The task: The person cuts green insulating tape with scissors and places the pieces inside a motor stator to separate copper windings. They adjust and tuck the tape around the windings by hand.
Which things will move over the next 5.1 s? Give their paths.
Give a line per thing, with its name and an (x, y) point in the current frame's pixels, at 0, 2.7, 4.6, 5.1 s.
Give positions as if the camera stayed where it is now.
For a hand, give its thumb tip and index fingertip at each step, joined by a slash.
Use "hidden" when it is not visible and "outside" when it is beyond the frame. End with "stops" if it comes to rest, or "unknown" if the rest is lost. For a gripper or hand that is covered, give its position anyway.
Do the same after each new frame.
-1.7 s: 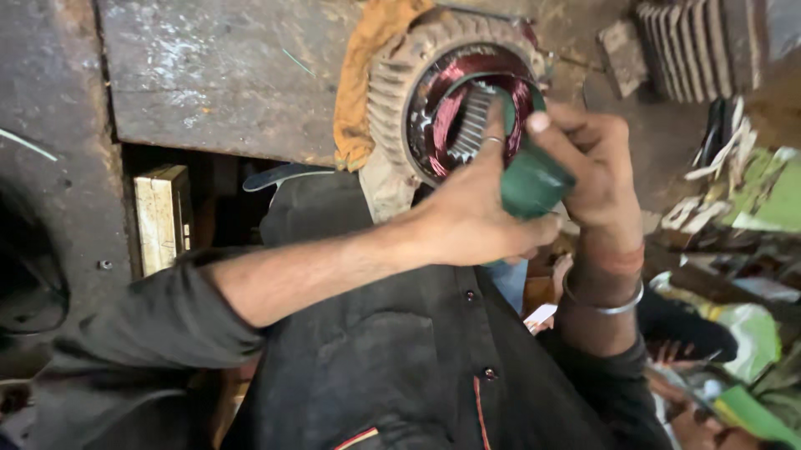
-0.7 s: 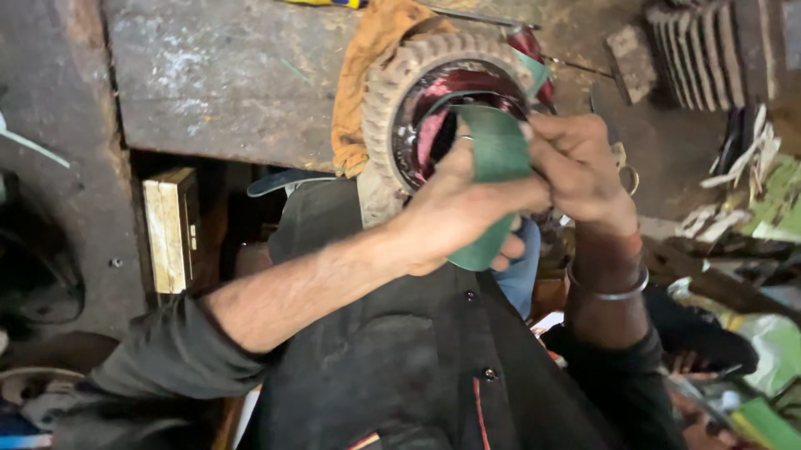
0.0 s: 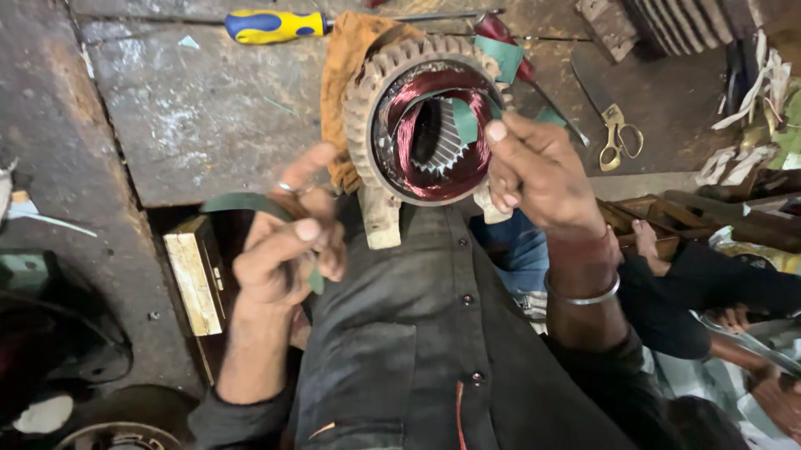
green insulating tape strip: (453, 94) hidden (465, 117) (462, 119)
finned motor stator with copper windings: (428, 122) hidden (423, 140) (426, 141)

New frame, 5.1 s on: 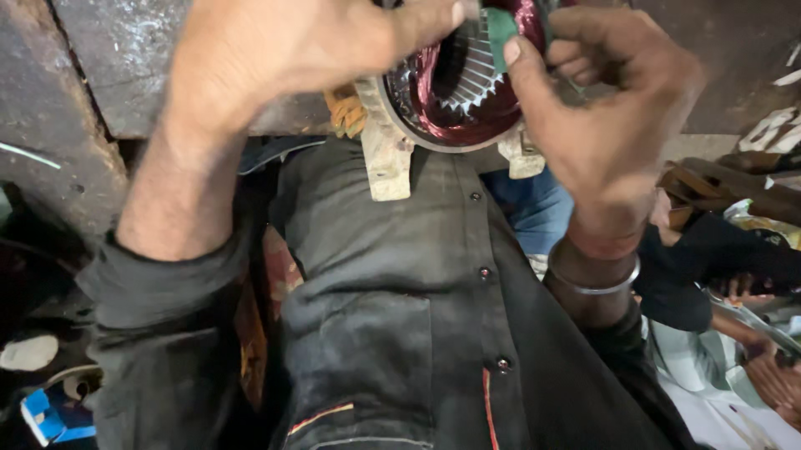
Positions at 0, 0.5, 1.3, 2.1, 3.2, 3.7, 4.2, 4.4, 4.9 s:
green insulating tape strip: hidden hidden (369, 110) (403, 73) (409, 14) outside (207, 77) (210, 66) (387, 25)
green insulating tape strip: (501, 31) (496, 22) (505, 0) outside outside outside outside outside outside
finned motor stator with copper windings: (448, 65) (446, 76) (444, 59) (450, 44) (453, 44) (460, 42) stops
left hand: (429, 15)/(415, 4) (443, 11)/(411, 21) (406, 106)/(380, 96) (426, 87)/(407, 87) (426, 23)/outside outside (173, 32)/(213, 21) (277, 40)/(272, 28) outside
right hand: (529, 56)/(550, 40) (503, 58)/(522, 77) (504, 61)/(547, 40) (509, 54)/outside (522, 41)/outside (594, 42)/outside outside outside outside

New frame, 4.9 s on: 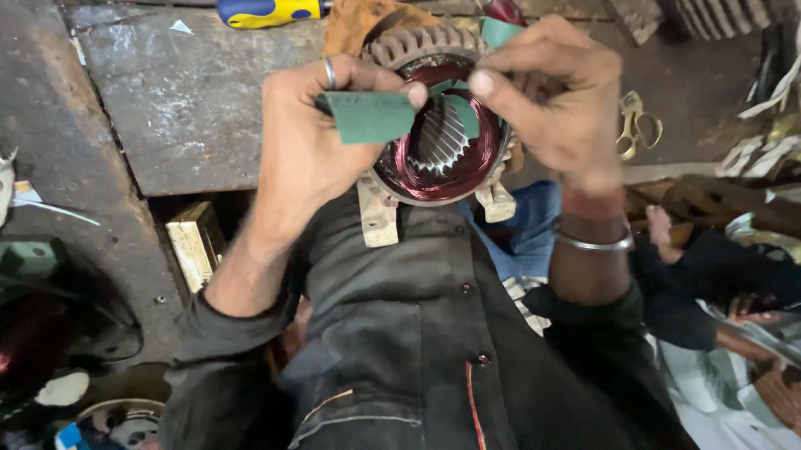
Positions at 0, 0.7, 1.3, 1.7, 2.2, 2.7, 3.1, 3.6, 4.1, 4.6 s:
green insulating tape strip: (368, 116) (354, 156) (516, 227) (519, 171) (503, 191) (520, 178) (498, 198) (488, 193) (476, 194) (470, 198)
left hand: (418, 96)/(399, 94) (324, 129)/(384, 130) (461, 291)/(480, 225) (441, 249)/(430, 216) (468, 251)/(466, 200) (466, 245)/(491, 223) (432, 242)/(448, 225) (416, 228)/(409, 210) (398, 226)/(408, 206) (396, 221)/(403, 206)
right hand: (481, 80)/(487, 71) (522, 168)/(528, 155) (527, 241)/(523, 242) (541, 192)/(531, 188) (540, 188)/(525, 173) (545, 184)/(534, 155) (533, 195)/(515, 182) (537, 189)/(535, 179) (534, 203)/(512, 180) (521, 189)/(510, 185)

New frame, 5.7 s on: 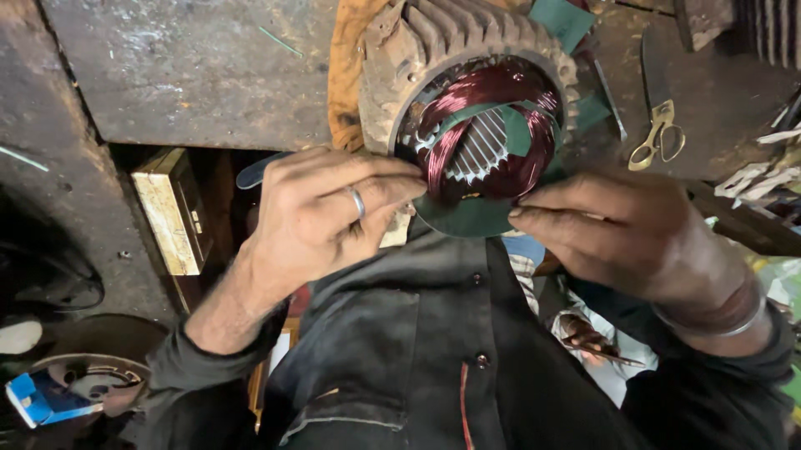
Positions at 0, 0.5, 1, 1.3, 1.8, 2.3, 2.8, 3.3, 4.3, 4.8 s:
green insulating tape strip: (482, 215) (479, 198) (482, 196) (479, 202) (473, 198) (471, 203) (479, 208) (479, 209) (475, 201) (473, 186)
left hand: (400, 195)/(416, 187) (452, 239)/(417, 172) (444, 194)/(439, 170) (430, 187)/(428, 156) (424, 182)/(424, 186) (415, 196)/(425, 176) (427, 205)/(438, 178) (432, 198)/(440, 174) (441, 182)/(424, 192) (449, 206)/(444, 189)
right hand: (534, 234)/(523, 221) (539, 215)/(516, 201) (513, 215)/(506, 205) (499, 215)/(493, 208) (486, 211)/(491, 206) (497, 218)/(495, 213) (519, 225)/(505, 218) (501, 226)/(498, 220) (472, 217)/(493, 210) (482, 199)/(494, 196)

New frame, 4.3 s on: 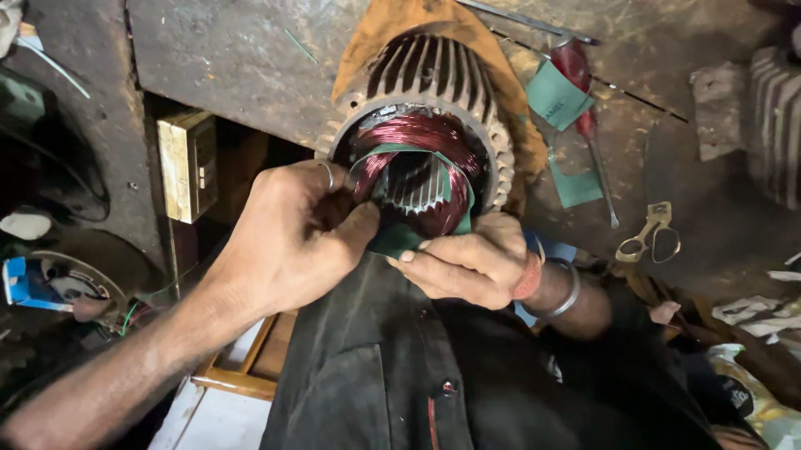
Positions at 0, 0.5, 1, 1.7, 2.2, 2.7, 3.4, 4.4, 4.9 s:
green insulating tape strip: (399, 239) (404, 224) (410, 231) (418, 241) (409, 241) (408, 245) (406, 245) (415, 248) (426, 258)
left hand: (366, 211)/(353, 215) (369, 235)/(376, 218) (390, 181)/(402, 188) (376, 243)/(368, 196) (377, 250)/(367, 217) (355, 251)/(364, 244) (366, 249)/(360, 233) (377, 252)/(375, 193) (386, 260)/(369, 193)
right hand: (402, 253)/(408, 251) (420, 240)/(420, 240) (437, 207)/(433, 204) (455, 270)/(438, 254) (471, 267)/(441, 249) (451, 273)/(429, 262) (450, 276)/(430, 256) (486, 277)/(470, 249) (496, 274)/(506, 261)

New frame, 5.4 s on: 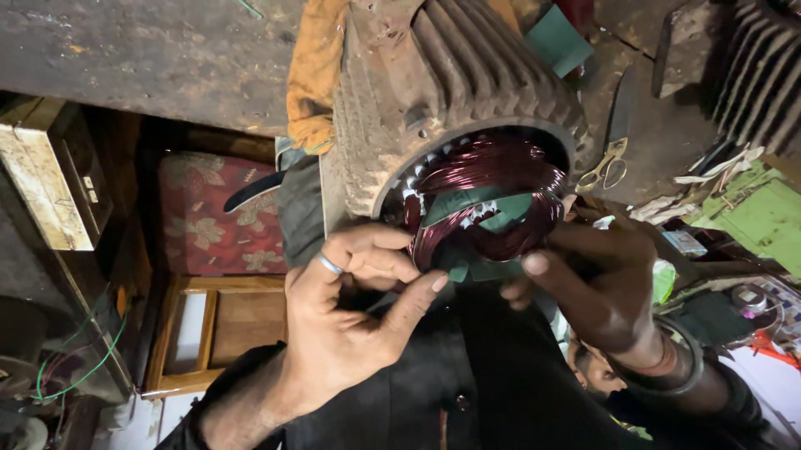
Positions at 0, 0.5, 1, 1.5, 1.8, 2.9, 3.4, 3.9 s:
green insulating tape strip: (473, 265) (468, 261) (488, 270) (504, 270) (495, 277) (474, 268) (477, 276) (455, 271)
left hand: (435, 276)/(401, 242) (453, 316)/(432, 246) (485, 304)/(501, 189) (496, 309)/(507, 191) (486, 293)/(510, 207) (478, 290)/(498, 196) (479, 297)/(495, 209) (485, 281)/(493, 195)
right hand: (535, 255)/(520, 252) (545, 274)/(528, 240) (531, 271)/(515, 294) (541, 276)/(518, 264) (540, 278)/(515, 284) (540, 318)/(511, 280) (531, 272)/(506, 279) (520, 256)/(503, 262)

